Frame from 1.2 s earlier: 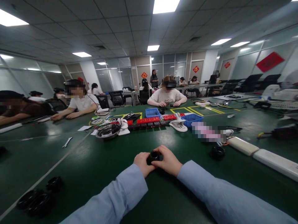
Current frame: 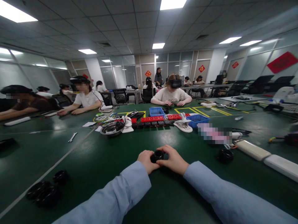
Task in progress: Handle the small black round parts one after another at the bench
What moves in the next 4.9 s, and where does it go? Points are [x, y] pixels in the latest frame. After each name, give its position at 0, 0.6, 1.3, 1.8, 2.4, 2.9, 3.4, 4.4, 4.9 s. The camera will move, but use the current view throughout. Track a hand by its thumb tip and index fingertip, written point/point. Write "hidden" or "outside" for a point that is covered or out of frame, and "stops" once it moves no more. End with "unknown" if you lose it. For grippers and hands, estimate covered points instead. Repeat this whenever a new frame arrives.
left hand: [160, 165]/[155, 160] [160, 171]/[159, 157] [161, 164]/[157, 158] [159, 169]/[158, 156] [161, 163]/[156, 156] [159, 174]/[160, 161] [157, 162]/[157, 156] [158, 165]/[157, 156] [160, 163]/[155, 157]
right hand: [158, 163]/[157, 152] [162, 168]/[155, 156] [159, 162]/[158, 152] [160, 165]/[155, 153] [158, 159]/[158, 151] [162, 170]/[156, 157] [160, 162]/[158, 151] [161, 164]/[157, 152] [158, 160]/[156, 150]

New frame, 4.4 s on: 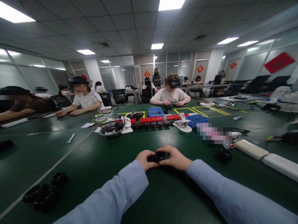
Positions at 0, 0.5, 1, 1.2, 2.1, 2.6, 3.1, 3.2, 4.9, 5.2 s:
black round ring cap: [161, 156] [159, 154] [160, 160] [161, 154] [160, 160] [161, 151] [166, 147] [166, 152] [241, 155] [239, 154]
black round threaded base: [153, 159] [153, 158] [153, 163] [153, 159] [153, 164] [154, 160] [154, 156] [153, 155] [166, 151] [166, 151]
left hand: [158, 165]/[156, 157] [160, 164]/[155, 157] [158, 172]/[159, 162] [157, 164]/[156, 157] [157, 175]/[157, 163] [158, 169]/[157, 160] [157, 162]/[153, 155] [156, 161]/[153, 154] [175, 196]/[177, 178] [175, 193]/[178, 178]
right hand: [161, 165]/[156, 152] [158, 161]/[156, 151] [162, 170]/[154, 156] [160, 163]/[157, 151] [161, 171]/[155, 158] [161, 157]/[161, 143] [166, 152]/[166, 141] [167, 155]/[165, 149] [238, 157]/[242, 154] [243, 156]/[240, 152]

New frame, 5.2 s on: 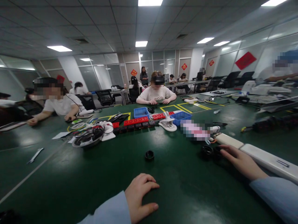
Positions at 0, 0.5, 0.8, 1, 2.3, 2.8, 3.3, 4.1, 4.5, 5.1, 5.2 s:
black round threaded base: [149, 156] [149, 156] [149, 156] [147, 154] hidden [220, 149] [221, 149] [217, 151] stops
left hand: [156, 208]/[160, 187] [156, 207]/[160, 187] [158, 207]/[159, 181] stops
right hand: [221, 151]/[219, 147] [193, 173]/[192, 167] [148, 164]/[150, 147] [144, 157]/[145, 149] unknown

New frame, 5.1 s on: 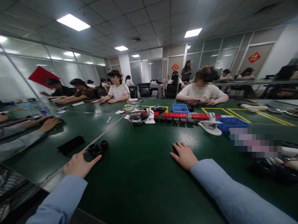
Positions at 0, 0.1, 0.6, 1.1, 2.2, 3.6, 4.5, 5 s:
black round two-piece part: [89, 156] [89, 156] [103, 160] [162, 154] [175, 140] [174, 146] [174, 147] [175, 149]
left hand: [100, 154]/[87, 152] [103, 155]/[90, 154] [109, 162]/[101, 161] [158, 160]/[153, 152] [174, 147]/[171, 143] [175, 154]/[171, 147] stops

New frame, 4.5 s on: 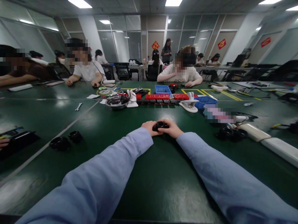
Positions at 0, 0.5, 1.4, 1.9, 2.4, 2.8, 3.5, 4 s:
right hand: [159, 129]/[158, 122] [157, 133]/[159, 122] [163, 129]/[158, 123] [158, 128]/[160, 118] [159, 130]/[159, 123] [162, 135]/[157, 126] [159, 128]/[162, 123] [160, 134]/[158, 125]

